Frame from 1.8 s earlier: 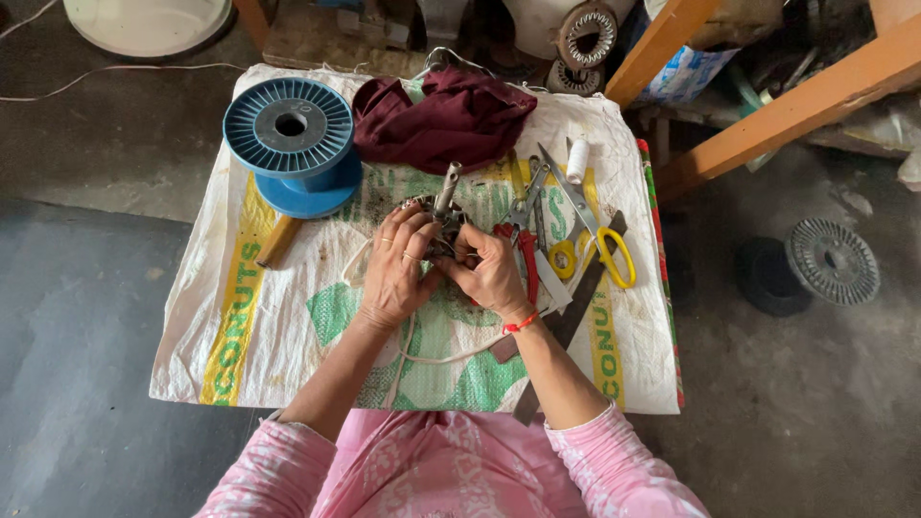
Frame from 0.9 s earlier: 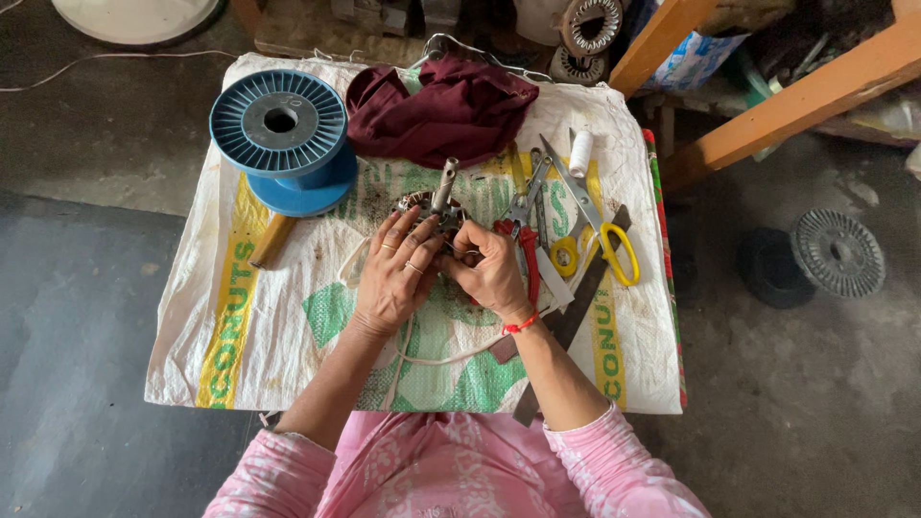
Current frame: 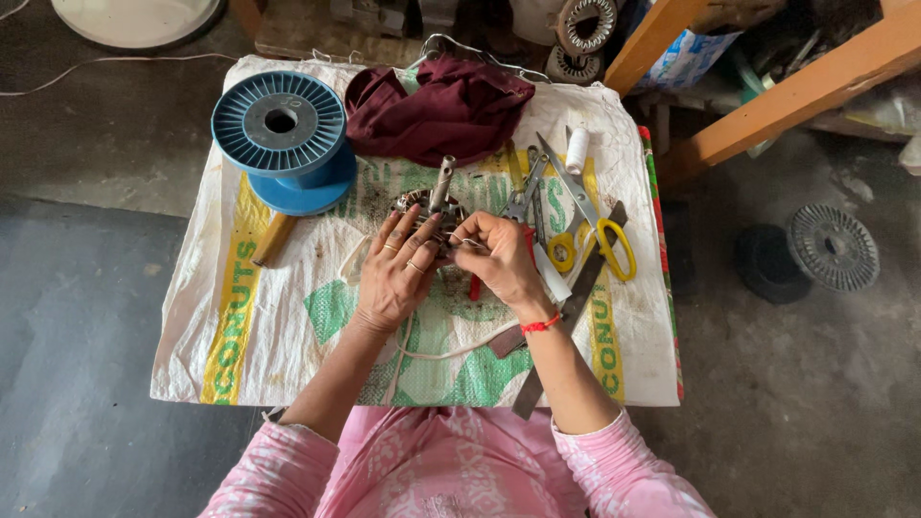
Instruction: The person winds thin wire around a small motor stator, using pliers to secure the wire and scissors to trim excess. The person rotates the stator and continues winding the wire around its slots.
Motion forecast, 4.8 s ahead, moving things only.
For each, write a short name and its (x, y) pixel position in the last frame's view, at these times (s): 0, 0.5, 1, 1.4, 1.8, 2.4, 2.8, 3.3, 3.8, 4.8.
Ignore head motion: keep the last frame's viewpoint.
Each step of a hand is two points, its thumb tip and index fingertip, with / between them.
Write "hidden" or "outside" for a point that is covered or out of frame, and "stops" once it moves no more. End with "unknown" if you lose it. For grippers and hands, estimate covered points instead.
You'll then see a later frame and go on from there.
thin white binding thread: (463, 242) (451, 247) (444, 238) (441, 241) (442, 253) (407, 304) (450, 297) (449, 294) (458, 261) (445, 297)
left hand: (436, 260)/(431, 242) (437, 257)/(435, 241) (435, 256)/(436, 235) (436, 257)/(436, 236) (430, 252)/(439, 236) (432, 257)/(445, 225) stops
right hand: (454, 254)/(459, 245) (447, 252)/(448, 248) (450, 238)/(444, 239) (445, 235)/(441, 237) (440, 249)/(436, 241) (387, 409)/(400, 390) (519, 234)/(526, 239) (488, 257)/(493, 260) (469, 260)/(479, 269) (462, 282)/(472, 278)

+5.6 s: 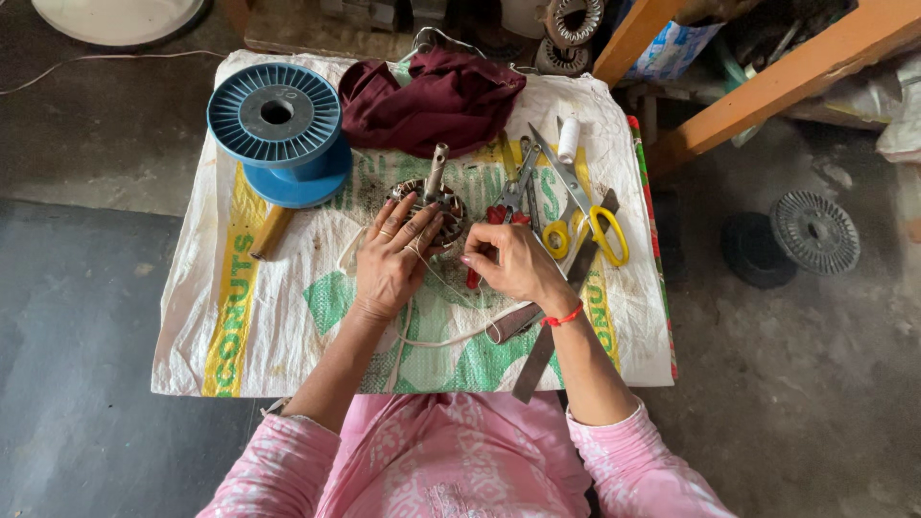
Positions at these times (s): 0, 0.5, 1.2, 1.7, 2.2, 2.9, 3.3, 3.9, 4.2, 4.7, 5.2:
right hand: (466, 259)/(474, 255) (468, 253)/(476, 247) (467, 245)/(475, 244) (452, 231)/(459, 232) (457, 243)/(456, 234) (458, 238)/(459, 232) (459, 236)/(469, 205) (456, 240)/(453, 188) (457, 250)/(473, 204) (460, 240)/(462, 235) (457, 243)/(456, 234)

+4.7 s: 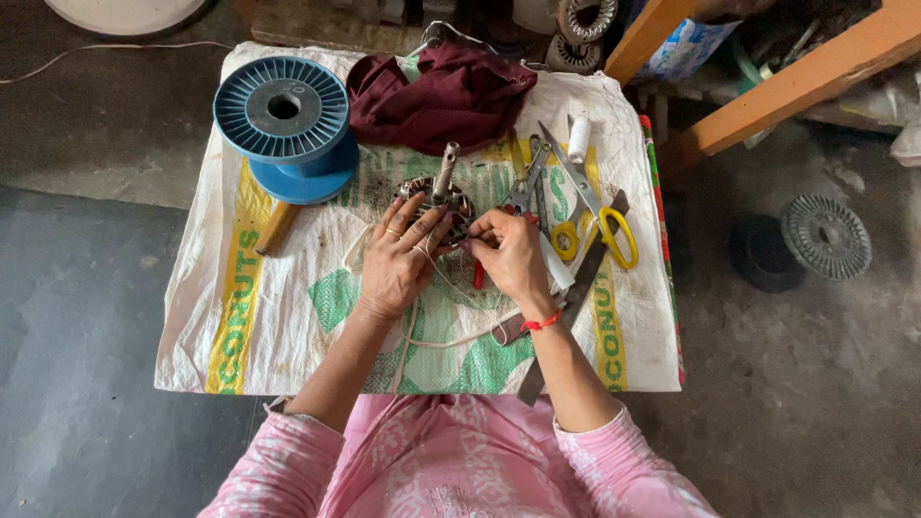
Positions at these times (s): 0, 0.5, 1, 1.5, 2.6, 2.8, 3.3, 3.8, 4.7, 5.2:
thin white binding thread: (452, 283) (454, 282) (452, 283) (457, 285) (457, 285) (458, 280) (467, 213) (497, 215) (433, 267) (429, 269)
right hand: (466, 241)/(468, 236) (463, 245)/(461, 235) (459, 241)/(458, 235) (464, 236)/(486, 179) (474, 222)/(470, 202) (472, 198)/(473, 192) (529, 156)/(529, 162) (575, 185)/(579, 196) (435, 276)/(450, 267) (427, 286)/(430, 284)

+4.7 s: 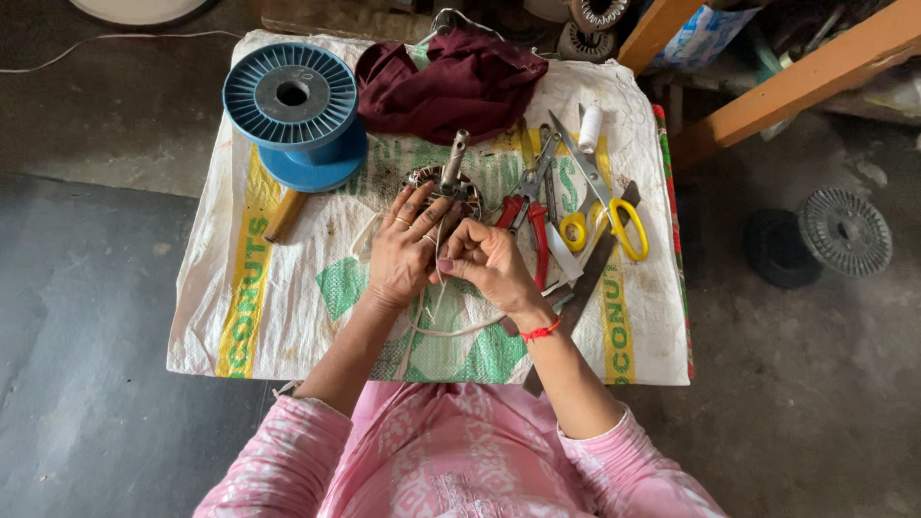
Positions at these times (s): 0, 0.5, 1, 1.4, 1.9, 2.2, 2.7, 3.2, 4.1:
thin white binding thread: (437, 259) (433, 261) (433, 264) (490, 240) (515, 249) (480, 241) (474, 228) (477, 211) (468, 216)
right hand: (440, 268)/(454, 259) (431, 278)/(434, 276) (428, 292)/(430, 279) (533, 274)/(523, 272) (649, 314)/(651, 320) (500, 239)/(507, 223) (481, 241)/(487, 244) (496, 213)/(496, 223) (472, 231)/(480, 236)

